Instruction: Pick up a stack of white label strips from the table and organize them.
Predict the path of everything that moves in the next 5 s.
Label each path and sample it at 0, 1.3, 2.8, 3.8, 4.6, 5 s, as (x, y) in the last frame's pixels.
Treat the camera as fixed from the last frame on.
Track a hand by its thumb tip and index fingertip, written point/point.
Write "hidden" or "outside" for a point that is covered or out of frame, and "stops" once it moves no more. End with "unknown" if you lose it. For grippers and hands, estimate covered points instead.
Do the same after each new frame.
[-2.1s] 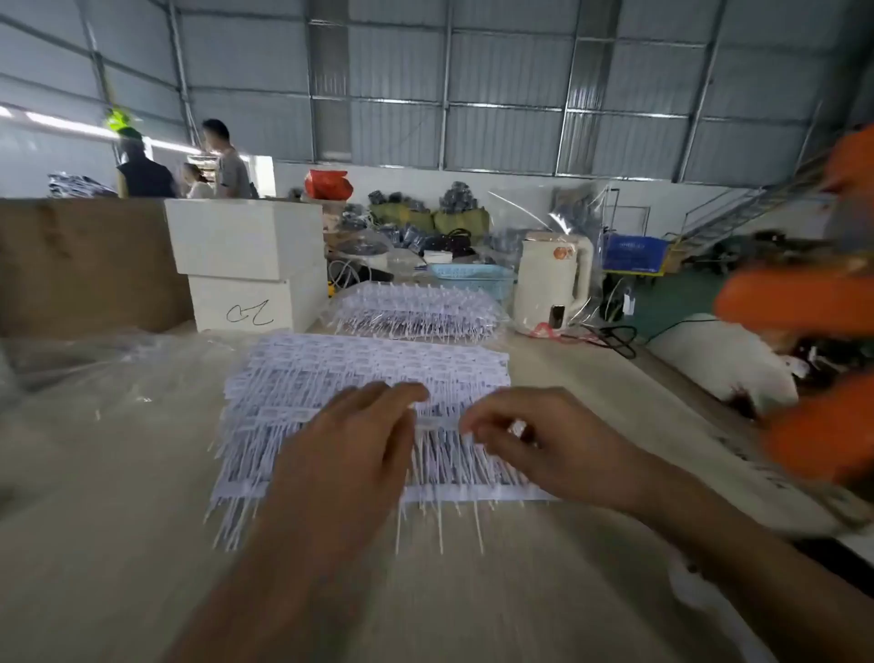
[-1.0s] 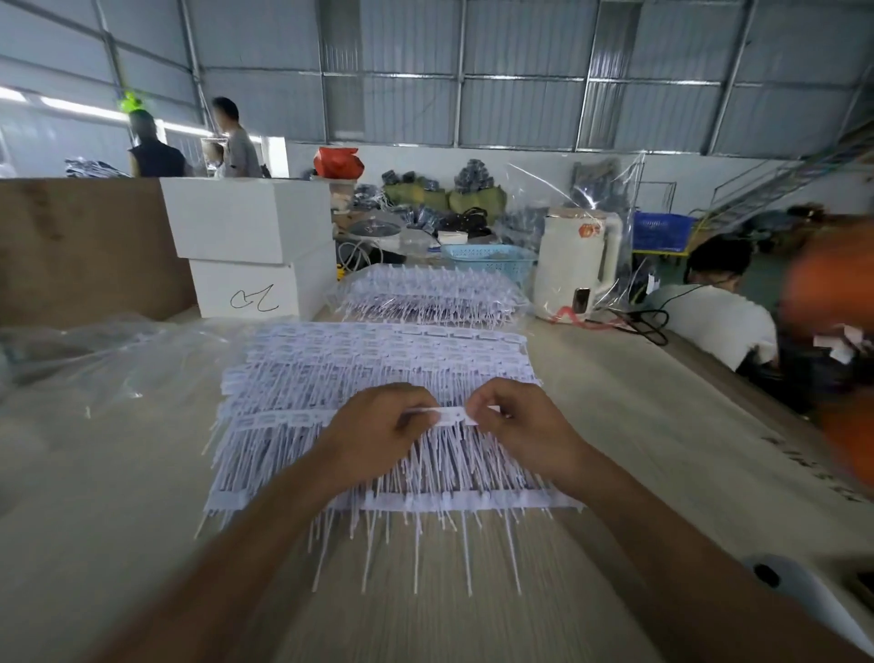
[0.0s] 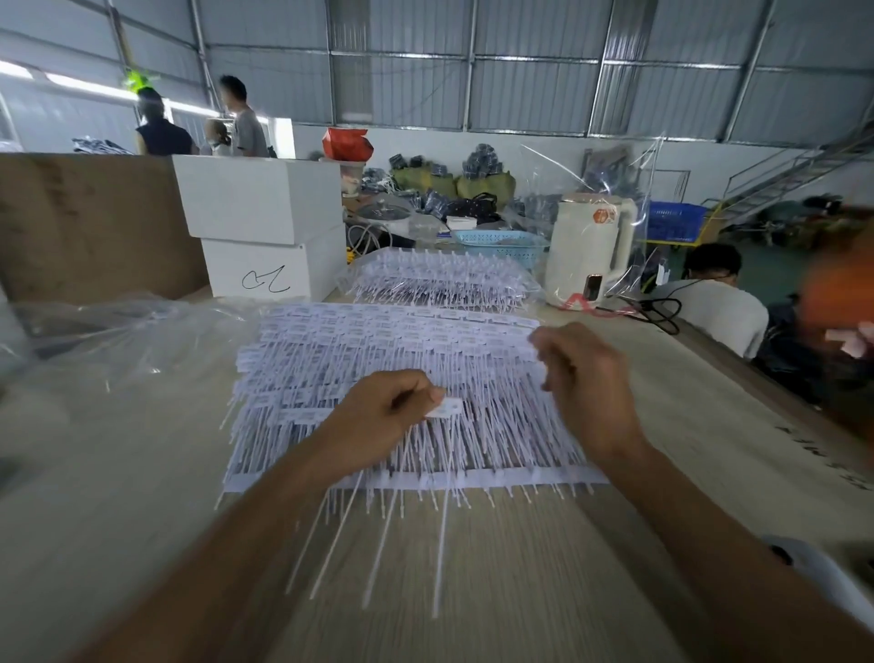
left hand: (440, 387)/(424, 419) (435, 385)/(429, 423) (428, 388)/(417, 433) (437, 420)/(445, 399) (423, 391)/(425, 420) (419, 400)/(417, 416)
right hand: (548, 346)/(526, 348) (451, 396)/(439, 392) (442, 392)/(434, 394) (438, 394)/(447, 410) (443, 392)/(446, 409) (440, 384)/(436, 388)

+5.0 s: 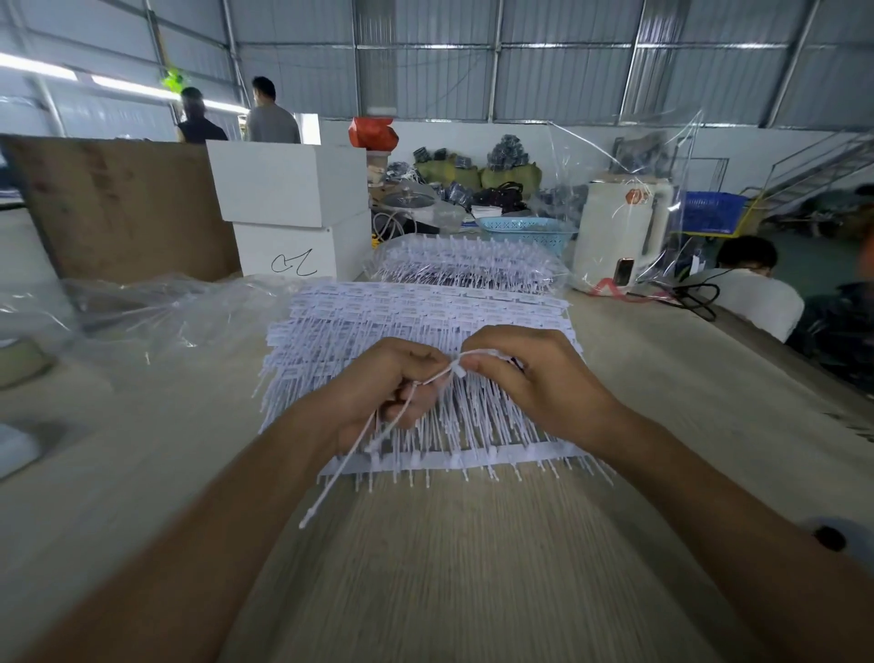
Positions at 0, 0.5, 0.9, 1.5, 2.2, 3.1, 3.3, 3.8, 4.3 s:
white label tie strip: (453, 368) (483, 392) (477, 377) (458, 364) (456, 350) (467, 364) (462, 364) (516, 309) (493, 337)
left hand: (446, 372)/(445, 386) (469, 404)/(494, 394) (466, 392)/(457, 375) (451, 360)/(437, 384) (448, 345)/(463, 359) (445, 360)/(452, 363) (447, 368)/(456, 366) (469, 338)/(481, 323) (467, 314)/(463, 300)
right hand: (468, 354)/(463, 359) (508, 342)/(493, 350) (467, 366)/(476, 393) (470, 368)/(477, 369) (566, 307)/(555, 309) (458, 371)/(473, 362) (467, 362)/(483, 363) (500, 311)/(509, 317) (455, 330)/(456, 347)

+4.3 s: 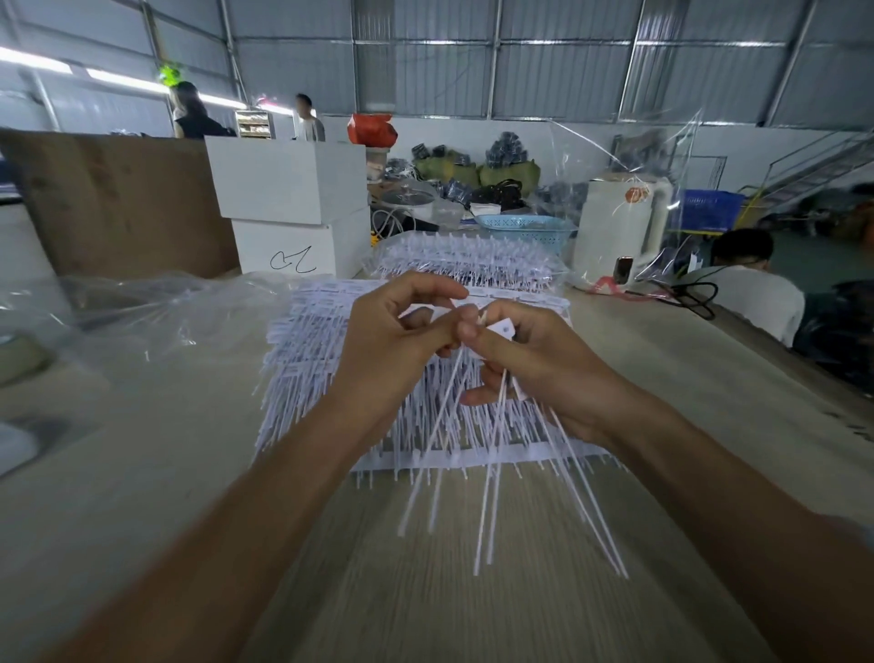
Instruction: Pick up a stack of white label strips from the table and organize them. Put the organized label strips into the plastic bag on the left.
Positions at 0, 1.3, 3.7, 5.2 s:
white label tie strip: (494, 335) (477, 293) (223, 299) hidden
clear plastic bag: (169, 319) (169, 319) (153, 282) (182, 302)
left hand: (469, 312)/(465, 298) (474, 306)/(469, 360) (213, 309)/(225, 292) (347, 350)/(334, 335)
right hand: (457, 328)/(457, 345) (496, 260)/(498, 249) (253, 250)/(243, 248) (486, 318)/(497, 298)

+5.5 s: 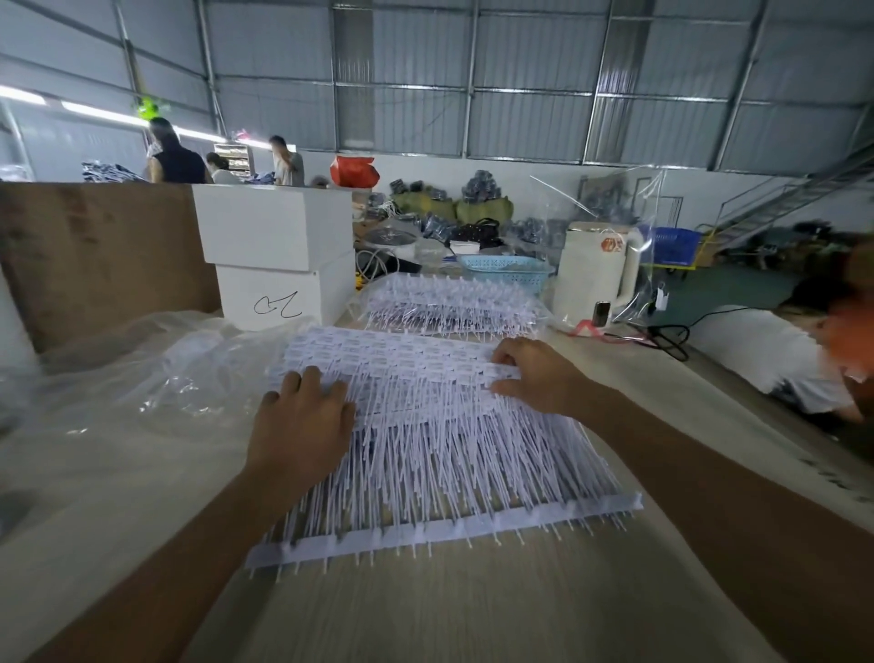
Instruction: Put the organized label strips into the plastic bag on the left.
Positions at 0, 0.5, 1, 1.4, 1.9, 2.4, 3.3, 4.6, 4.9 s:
white label tie strip: (437, 368) (453, 329) (500, 341) (475, 409) (463, 407) (474, 404) (405, 394) (475, 392) (474, 399)
left hand: (338, 411)/(322, 399) (444, 308)/(443, 272) (489, 320)/(490, 334) (468, 389)/(456, 415) (466, 389)/(456, 421) (482, 386)/(473, 389) (424, 371)/(413, 407) (473, 372)/(470, 396) (471, 381)/(470, 408)
right hand: (490, 384)/(494, 366) (491, 336)/(484, 325) (537, 336)/(528, 339) (493, 414)/(502, 429) (547, 383)/(532, 390) (495, 378)/(508, 415) (598, 289)/(591, 294) (491, 387)/(507, 404) (524, 382)/(526, 395)

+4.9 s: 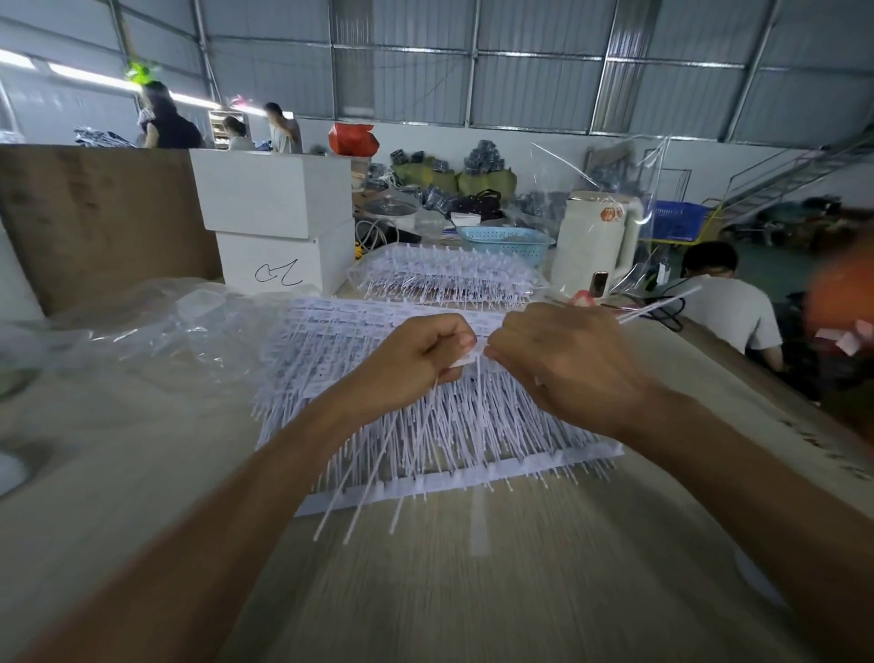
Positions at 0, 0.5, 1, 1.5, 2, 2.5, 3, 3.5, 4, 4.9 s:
white label tie strip: (467, 355) (474, 364) (468, 361) (434, 383) (624, 308) (628, 335) (504, 324) (441, 397) (420, 363) (396, 365)
single white label tie: hidden (634, 496) outside outside outside (707, 595) hidden hidden hidden hidden
left hand: (464, 340)/(462, 364) (463, 357)/(479, 358) (455, 360)/(459, 359) (430, 373)/(432, 387) (533, 455)/(568, 459) (606, 530)/(620, 535) (493, 371)/(510, 368) (410, 397)/(410, 397) (398, 354)/(397, 382) (376, 345)/(368, 341)
right hand: (514, 339)/(515, 352) (519, 322)/(505, 339) (473, 348)/(480, 368) (478, 359)/(480, 369) (615, 277)/(606, 295) (616, 313)/(614, 323) (495, 287)/(501, 328) (446, 361)/(468, 380) (416, 356)/(433, 371) (379, 354)/(409, 364)

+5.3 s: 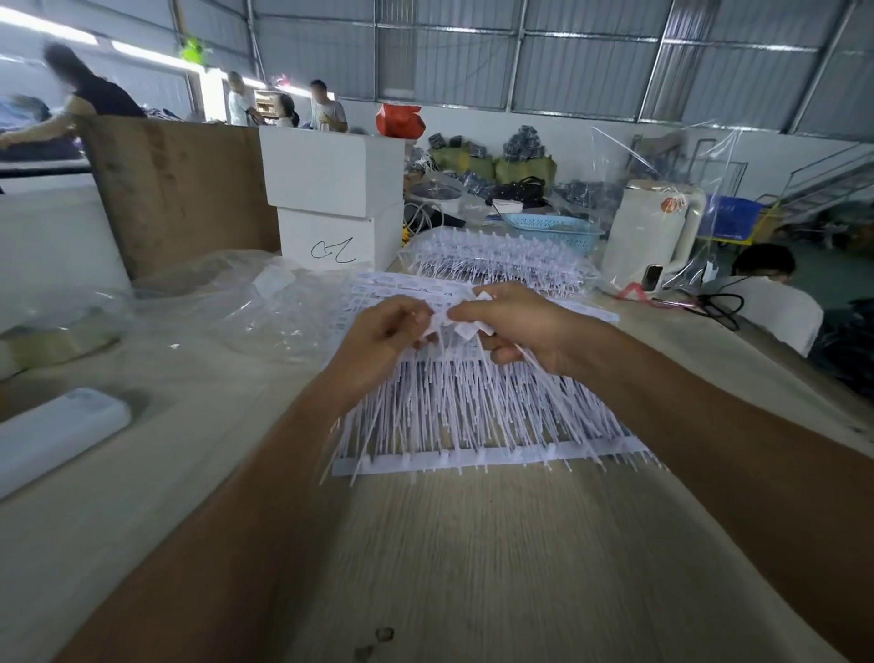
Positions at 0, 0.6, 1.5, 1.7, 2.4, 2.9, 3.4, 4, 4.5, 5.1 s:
white label tie strip: (457, 325) (448, 345) (453, 348) (448, 349) (429, 350) (511, 258) (459, 325) (466, 351) (466, 339) (501, 292)
left hand: (427, 319)/(433, 322) (423, 326)/(424, 346) (424, 338)/(429, 334) (418, 333)/(426, 328) (416, 318)/(431, 318) (409, 315)/(427, 308) (428, 357)/(433, 326) (442, 362)/(432, 325) (437, 337)/(434, 356) (432, 323)/(451, 341)
right hand: (447, 316)/(468, 313) (462, 332)/(463, 340) (423, 347)/(436, 364) (423, 345)/(432, 354) (454, 330)/(424, 323) (489, 269)/(487, 265) (456, 333)/(456, 335) (449, 366)/(461, 376) (449, 348)/(459, 353) (477, 301)/(481, 302)

